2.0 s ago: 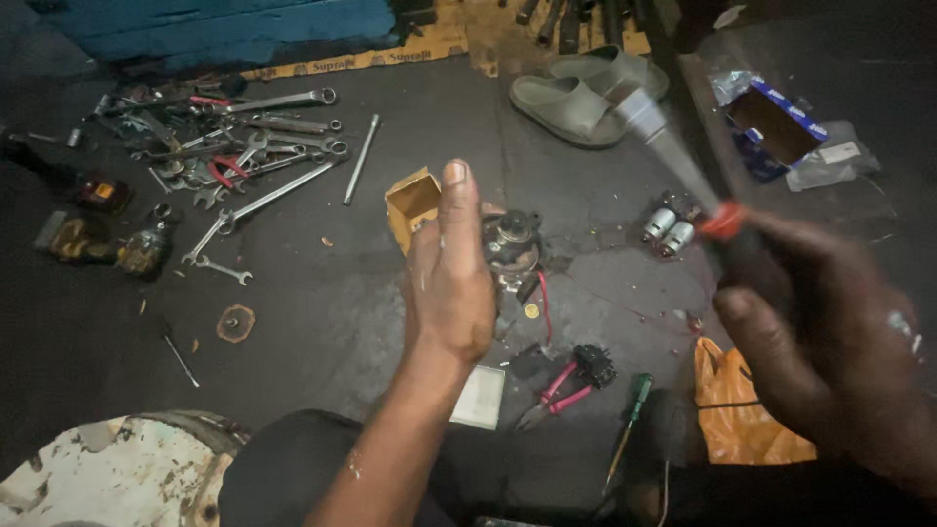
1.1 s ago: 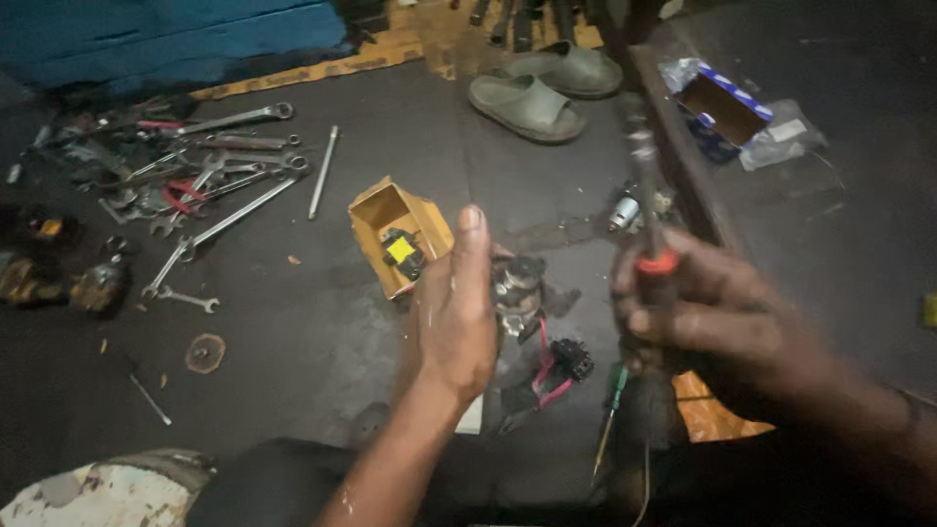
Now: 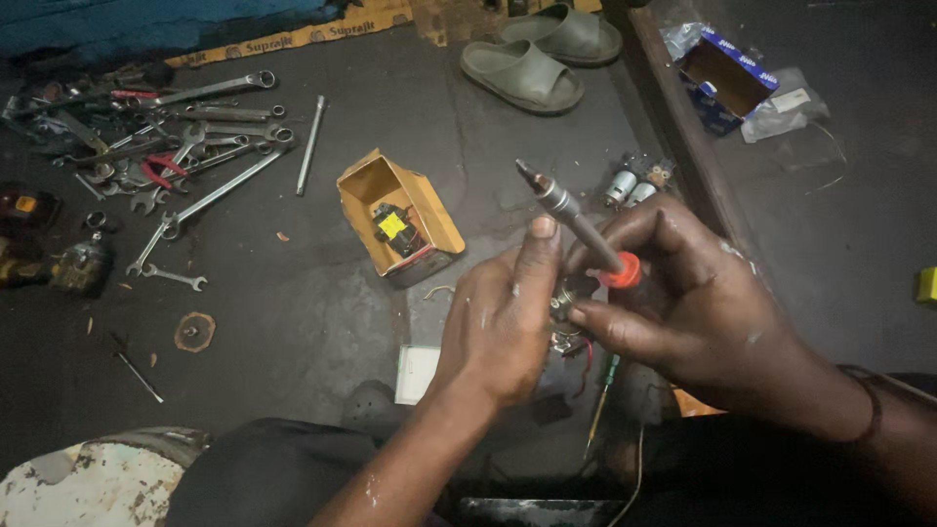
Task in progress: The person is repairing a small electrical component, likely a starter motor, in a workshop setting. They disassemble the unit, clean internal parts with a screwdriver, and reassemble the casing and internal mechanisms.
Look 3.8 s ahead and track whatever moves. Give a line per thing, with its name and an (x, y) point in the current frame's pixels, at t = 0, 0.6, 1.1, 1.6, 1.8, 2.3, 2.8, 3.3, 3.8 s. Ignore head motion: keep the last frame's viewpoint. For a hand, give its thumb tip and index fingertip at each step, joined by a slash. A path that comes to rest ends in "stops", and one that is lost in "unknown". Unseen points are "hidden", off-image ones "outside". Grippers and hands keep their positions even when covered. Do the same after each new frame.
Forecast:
screwdriver with black and red handle: (619, 271) (619, 263) (736, 160) (759, 171) (805, 152) (755, 172) (651, 266) (703, 226) (601, 292)
cylindrical motor body with red wire: (564, 319) (566, 317) (555, 303) (567, 316) (559, 298) (548, 309) (513, 273) (501, 265) (493, 258)
left hand: (536, 222)/(568, 259) (542, 226)/(565, 275) (524, 208)/(536, 288) (543, 227)/(551, 276) (530, 211)/(535, 278) (519, 218)/(548, 282) (462, 189)/(511, 253) (442, 180)/(504, 241) (434, 174)/(496, 235)
right hand: (591, 322)/(597, 270) (591, 327)/(594, 260) (725, 205)/(704, 179) (748, 202)/(740, 157) (761, 175)/(719, 157) (694, 223)/(698, 164) (640, 309)/(642, 236) (647, 276)/(654, 178) (612, 335)/(580, 244)

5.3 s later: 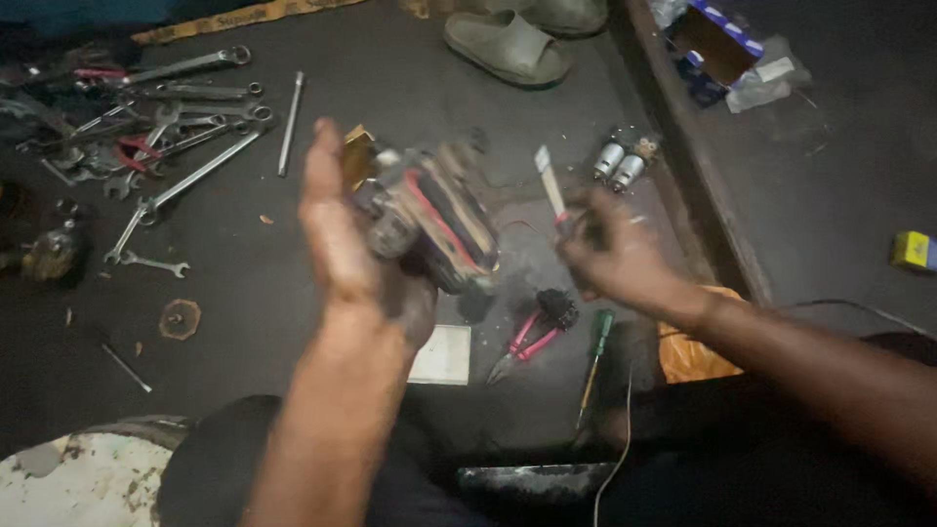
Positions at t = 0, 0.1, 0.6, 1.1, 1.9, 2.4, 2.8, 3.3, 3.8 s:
screwdriver with black and red handle: (564, 220) (552, 262) (594, 316) (587, 320) (575, 328) stops
cylindrical motor body with red wire: (439, 220) (421, 213) (364, 246) (398, 257) (450, 227) (443, 234) (436, 242) (439, 244) (449, 238)
black plastic pump head: (556, 307) (556, 307) (556, 307) (550, 311) (543, 218) (607, 177) (601, 162) (579, 137) (631, 143)
small rubber mounting foot: (471, 143) (437, 131) (371, 157) (411, 171) (476, 146) (467, 160) (462, 175) (462, 172) hidden
left hand: (322, 134)/(382, 138) (301, 138)/(382, 138) (243, 163)/(306, 163) (296, 181)/(369, 187) (319, 160)/(392, 148) (335, 157)/(400, 162) (341, 167)/(404, 176) (364, 163)/(419, 182) (451, 190)/(442, 186)
right hand: (564, 249)/(570, 207) (548, 266)/(555, 239) (568, 338)/(580, 321) (531, 316)/(540, 262) (560, 169)/(570, 155) (606, 100)/(570, 141) (605, 80)/(571, 123) (630, 43)/(575, 98) (698, 104)/(581, 115)

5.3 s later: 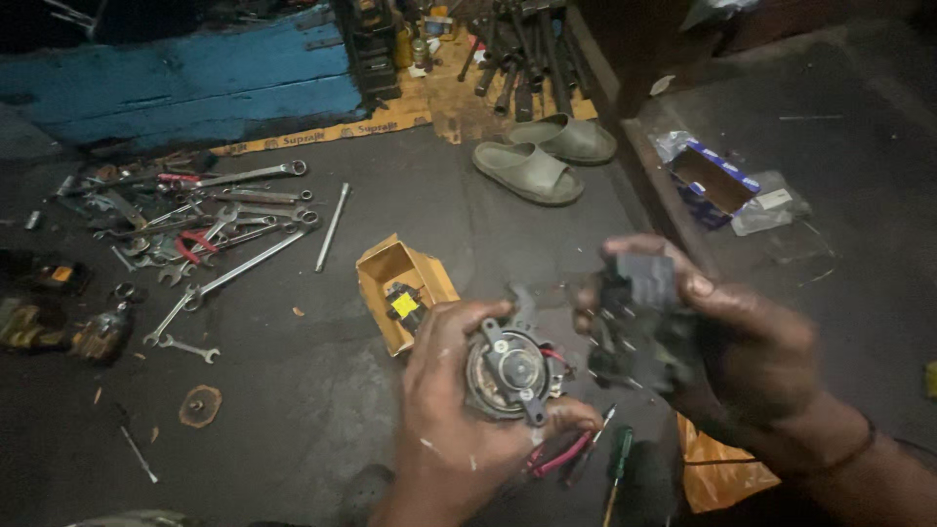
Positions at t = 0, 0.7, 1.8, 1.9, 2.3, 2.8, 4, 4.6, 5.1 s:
cylindrical motor body with red wire: (511, 372) (539, 390) (552, 402) (551, 401) (551, 398) (556, 400) (542, 417) stops
black plastic pump head: (641, 325) (635, 397) (647, 400) (646, 396) (644, 391) (647, 394) (630, 401) stops
left hand: (597, 422)/(501, 311) (599, 432)/(526, 312) (611, 443)/(550, 335) (612, 440)/(548, 331) (620, 443)/(550, 327) (622, 443)/(557, 332) (611, 460)/(549, 354) (620, 459)/(552, 363) (617, 462)/(546, 357)
right hand: (712, 294)/(606, 255) (614, 453)/(569, 346) (621, 455)/(569, 354) (620, 453)/(572, 349) (618, 450)/(569, 353) (618, 455)/(570, 357) (603, 468)/(548, 377) stops

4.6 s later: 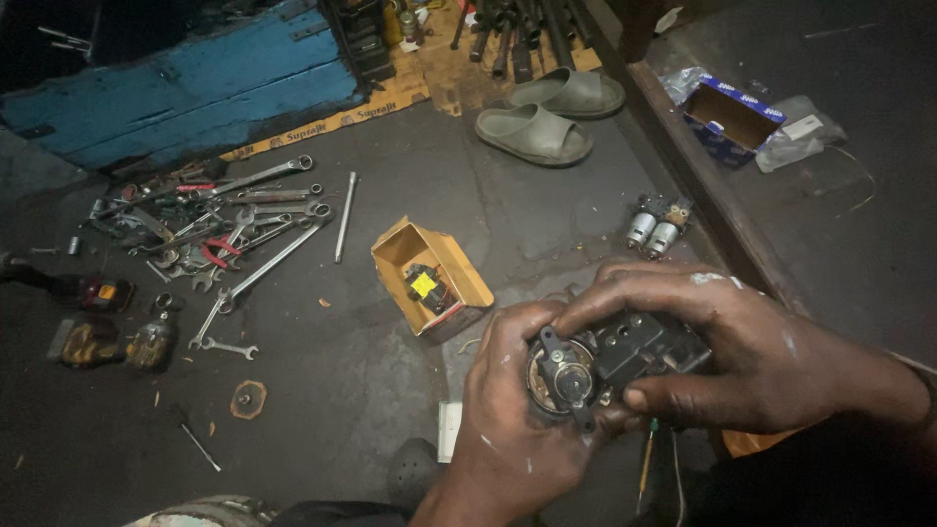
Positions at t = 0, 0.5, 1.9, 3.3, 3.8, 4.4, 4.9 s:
cylindrical motor body with red wire: (562, 375) (563, 374) (540, 331) (542, 334) (535, 352) (555, 357) (531, 349)
black plastic pump head: (647, 351) (646, 351) (677, 255) (674, 333) (668, 365) (647, 360) (666, 345)
small rubber mounting foot: hidden hidden hidden (581, 275) (591, 303) (602, 298) (604, 268)
left hand: (645, 409)/(568, 323) (643, 413)/(561, 318) (617, 352)/(558, 296) (465, 296)/(528, 283) (474, 310)/(548, 305) (517, 300)/(543, 304) (489, 294)/(558, 302)
right hand: (623, 418)/(561, 336) (627, 419)/(567, 335) (705, 166)/(619, 210) (651, 246)/(632, 293) (620, 311)/(616, 322) (625, 288)/(619, 298) (644, 262)/(611, 269)

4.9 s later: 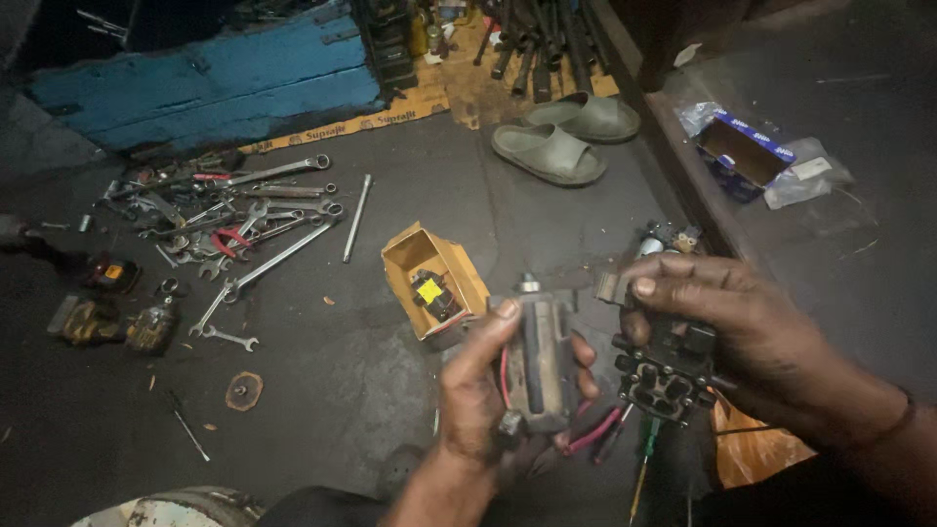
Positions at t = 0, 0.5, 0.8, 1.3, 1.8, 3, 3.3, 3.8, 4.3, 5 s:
cylindrical motor body with red wire: (537, 362) (521, 354) (530, 352) (563, 378) (588, 394) (560, 381) (555, 382) (557, 380) (556, 380) (538, 378)
black plastic pump head: (669, 369) (667, 362) (675, 320) hidden hidden (679, 333) (676, 338) (678, 337) (677, 333) (662, 364)
small rubber mounting foot: (613, 288) (581, 320) hidden hidden hidden (615, 310) (612, 309) (612, 302) (611, 299) (596, 336)
left hand: (500, 303)/(566, 317) (467, 305)/(555, 302) (496, 310)/(551, 302) (520, 304)/(559, 326) (565, 324)/(580, 338) (510, 302)/(578, 334) (506, 299)/(572, 328) (507, 300)/(573, 328) (505, 300)/(566, 328) (484, 304)/(516, 313)
right hand: (653, 286)/(620, 289) (611, 337)/(604, 332) (628, 325)/(621, 308) (587, 394)/(582, 333) (604, 346)/(621, 305) (638, 330)/(635, 297) (630, 339)/(630, 304) (623, 334)/(628, 286) (624, 333)/(617, 290) (615, 367)/(601, 320)

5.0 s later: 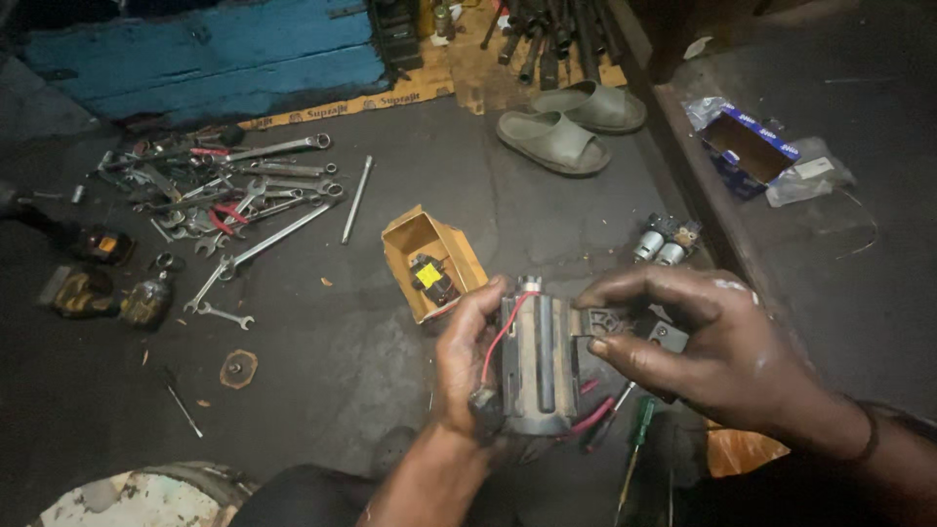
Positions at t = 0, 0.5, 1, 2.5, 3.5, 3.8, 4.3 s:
cylindrical motor body with red wire: (537, 362) (531, 362) (548, 366) (551, 371) (565, 381) stops
black plastic pump head: (662, 351) (676, 338) (664, 340) (674, 325) (696, 308) (669, 332) (666, 332)
small rubber mounting foot: (597, 322) (593, 322) (602, 317) (606, 304) (634, 266) (601, 313) (598, 312)
left hand: (486, 286)/(517, 296) (476, 283)/(509, 284) (500, 295)/(538, 308) (504, 295)/(549, 308) (529, 306)/(563, 324) (533, 290)/(568, 320) (567, 297)/(550, 319)
right hand: (615, 353)/(603, 306) (651, 290)/(640, 254) (611, 336)/(610, 292) (613, 336)/(606, 297) (636, 299)/(632, 257) (614, 344)/(609, 297) (615, 349)/(612, 306)

